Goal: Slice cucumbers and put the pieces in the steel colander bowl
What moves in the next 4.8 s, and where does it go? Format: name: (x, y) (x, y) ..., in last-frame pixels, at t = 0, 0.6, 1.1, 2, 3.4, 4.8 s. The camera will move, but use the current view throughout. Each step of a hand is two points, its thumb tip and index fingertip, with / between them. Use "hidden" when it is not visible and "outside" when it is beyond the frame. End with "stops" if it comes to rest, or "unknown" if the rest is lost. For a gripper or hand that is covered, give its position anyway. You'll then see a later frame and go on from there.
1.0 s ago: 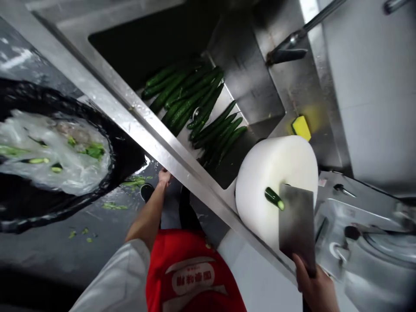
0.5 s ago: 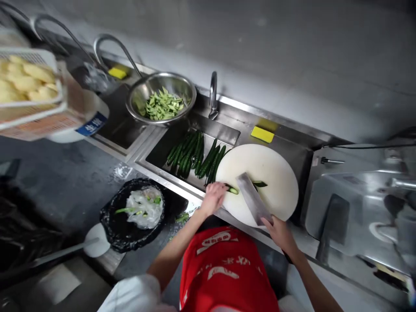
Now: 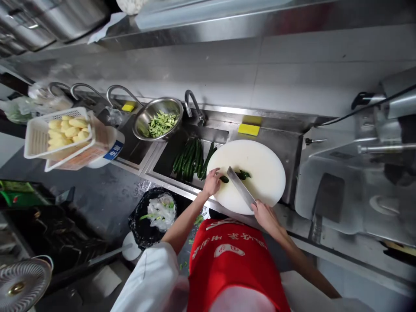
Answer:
steel cleaver with black handle: (242, 189) (237, 190) (236, 191) (236, 189) (237, 191) (241, 199)
cucumber chunk: (224, 179) (232, 186) (233, 186) (234, 186) (230, 186) (219, 183)
left hand: (219, 180)/(224, 177) (228, 185)/(230, 186) (228, 186)/(232, 187) (228, 188)/(232, 186) (225, 188)/(229, 185) (220, 182)/(219, 179)
right hand: (253, 205)/(255, 208) (243, 208)/(245, 210) (247, 212)/(249, 212) (246, 206)/(249, 210) (249, 208)/(254, 212) (252, 221)/(256, 225)

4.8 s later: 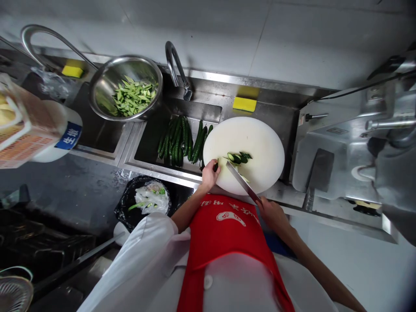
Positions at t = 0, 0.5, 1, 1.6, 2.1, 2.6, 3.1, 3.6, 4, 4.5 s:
steel cleaver with black handle: (243, 182) (238, 179) (237, 181) (238, 180) (235, 177) (250, 188) (232, 182) (234, 173) stops
cucumber chunk: (215, 166) (222, 167) (224, 169) (224, 170) (224, 169) hidden hidden hidden hidden hidden
cucumber chunk: (232, 158) (232, 158) (232, 158) (232, 158) (232, 158) (231, 157) (226, 145) (223, 168) (226, 170) (227, 170)
left hand: (220, 167)/(218, 163) (221, 168)/(224, 166) (222, 172)/(225, 169) (222, 173)/(227, 169) (222, 172)/(226, 168) (228, 156)/(230, 153) (225, 151)/(221, 150) (223, 167)/(221, 171) (225, 169)/(228, 169) (225, 168)/(227, 169)
right hand: (257, 202)/(260, 205) (249, 197)/(252, 199) (248, 198)/(252, 201) (250, 200)/(253, 203) (247, 195)/(250, 196) (266, 210)/(269, 212) (246, 197)/(248, 200) (243, 192)/(245, 194) stops

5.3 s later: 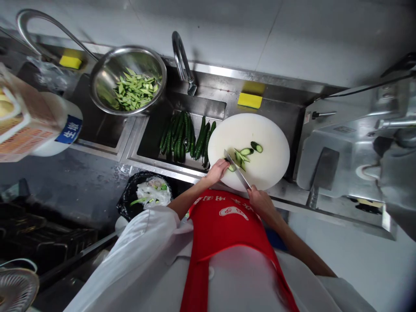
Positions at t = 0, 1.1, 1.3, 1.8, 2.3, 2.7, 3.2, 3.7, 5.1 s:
steel cleaver with black handle: (239, 170) (238, 172) (236, 173) (237, 172) (240, 176) (243, 175) (236, 184) (248, 172) (240, 175)
cucumber chunk: (247, 152) (247, 152) (247, 152) (247, 152) (247, 152) (247, 152) (250, 152) (222, 145) (232, 166)
left hand: (229, 166)/(230, 168) (226, 168)/(230, 167) (226, 168)/(230, 167) (225, 171)/(229, 168) (225, 170)/(230, 167) (226, 170)/(229, 168) (250, 149)/(250, 148) (224, 149)/(222, 145) (230, 168)/(233, 167)

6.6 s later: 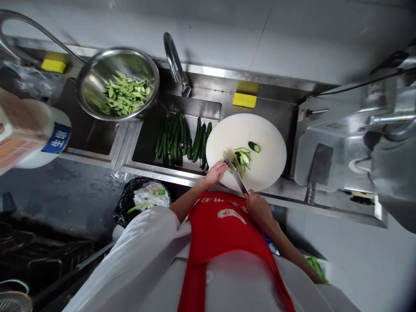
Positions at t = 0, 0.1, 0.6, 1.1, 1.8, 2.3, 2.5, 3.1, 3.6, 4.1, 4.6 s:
cucumber chunk: (254, 146) (254, 146) (254, 146) (256, 148) (223, 164) stops
left hand: (226, 170)/(230, 169) (227, 170)/(230, 169) (227, 170)/(229, 169) (258, 146)/(258, 145) (220, 161)/(219, 165) (223, 167)/(225, 168) (223, 167)/(225, 168) (222, 167)/(224, 167) (221, 168)/(224, 167) (221, 168)/(224, 166) (219, 170)/(224, 167)

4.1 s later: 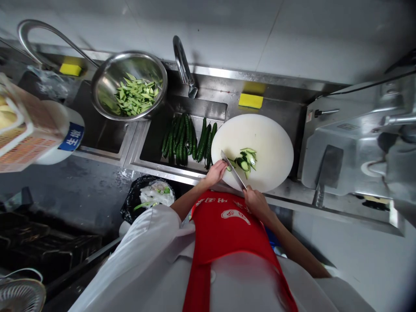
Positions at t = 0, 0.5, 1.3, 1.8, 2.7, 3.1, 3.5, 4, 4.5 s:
steel cleaver with black handle: (235, 172) (234, 173) (235, 173) (236, 175) (237, 175) (229, 164) (251, 167) (280, 184) (278, 174)
left hand: (227, 168)/(230, 167) (225, 170)/(230, 167) (224, 172)/(228, 169) (224, 172)/(229, 170) (225, 172)/(229, 170) (225, 172)/(229, 171) (252, 179)/(258, 166) (241, 183)/(246, 159) (255, 176)/(257, 155)
right hand: (245, 192)/(247, 195) (246, 194)/(248, 195) (245, 192)/(248, 195) (248, 194)/(250, 196) (249, 195)/(251, 197) (242, 181)/(243, 184) (267, 189)/(269, 187) (302, 208)/(302, 204) (275, 192)/(277, 198)

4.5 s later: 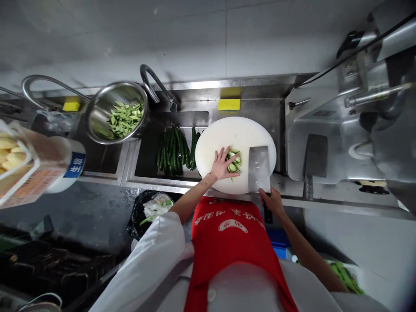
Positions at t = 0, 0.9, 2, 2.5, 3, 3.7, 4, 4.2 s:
steel cleaver with black handle: (259, 171) (111, 126) (201, 148) hidden hidden (221, 163) (221, 161) (218, 160)
pile of cucumber slices: (234, 161) (128, 117) hidden hidden hidden hidden hidden hidden
left hand: (237, 175)/(237, 155) (136, 121)/(126, 110) (164, 147)/(167, 145) (195, 161)/(194, 160) (168, 117)/(167, 119) (166, 107)/(165, 104) (160, 103)/(163, 103) (155, 100)/(162, 104)
right hand: (258, 189)/(263, 195) (138, 144)/(143, 145) (209, 170)/(214, 174) unknown

